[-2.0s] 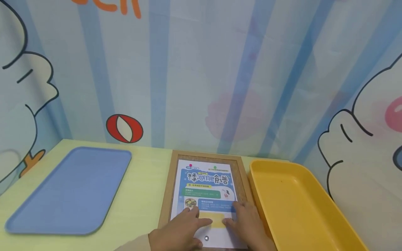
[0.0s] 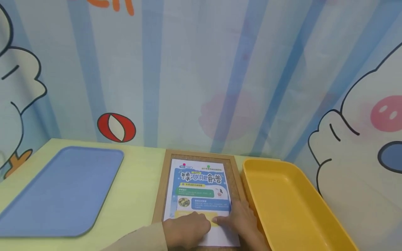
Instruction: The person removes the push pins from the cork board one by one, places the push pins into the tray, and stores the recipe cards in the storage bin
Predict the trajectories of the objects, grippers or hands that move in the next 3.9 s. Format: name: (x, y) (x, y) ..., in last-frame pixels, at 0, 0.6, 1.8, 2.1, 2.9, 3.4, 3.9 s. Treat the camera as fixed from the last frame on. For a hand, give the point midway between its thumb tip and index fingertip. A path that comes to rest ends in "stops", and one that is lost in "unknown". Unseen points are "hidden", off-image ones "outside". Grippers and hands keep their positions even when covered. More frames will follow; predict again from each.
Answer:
silver push pin: hidden hidden hidden hidden (193, 207) (159, 198) (120, 191)
left hand: (202, 228) (201, 229) (205, 223) (204, 217) (191, 195) (158, 184) (124, 178)

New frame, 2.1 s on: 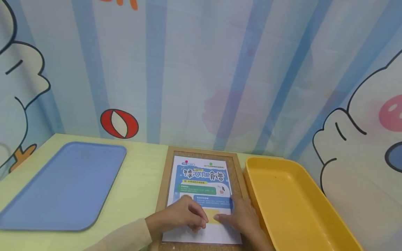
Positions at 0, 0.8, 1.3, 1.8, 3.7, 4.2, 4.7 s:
silver push pin: hidden (195, 205) (162, 194) (123, 187) hidden hidden hidden
left hand: (206, 214) (193, 192) (160, 181) (127, 174) (98, 174) (98, 180) (99, 180)

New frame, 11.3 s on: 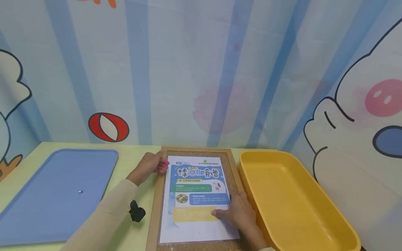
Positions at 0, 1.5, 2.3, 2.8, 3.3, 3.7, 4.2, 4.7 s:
pink push pin: (166, 164) (73, 181) (71, 195) stops
left hand: (168, 156) (84, 178) (82, 190) (83, 191) (82, 191) (84, 175) (133, 162) unknown
right hand: (221, 196) (213, 205) unknown

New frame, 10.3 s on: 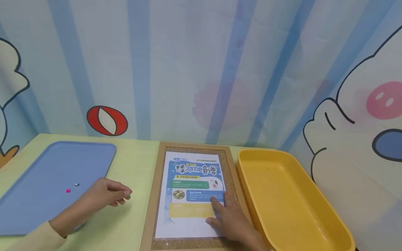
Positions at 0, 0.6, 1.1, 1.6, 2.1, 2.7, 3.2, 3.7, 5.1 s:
green push pin: (128, 193) hidden hidden hidden (78, 200) stops
left hand: (136, 187) (95, 191) (90, 192) (90, 193) unknown

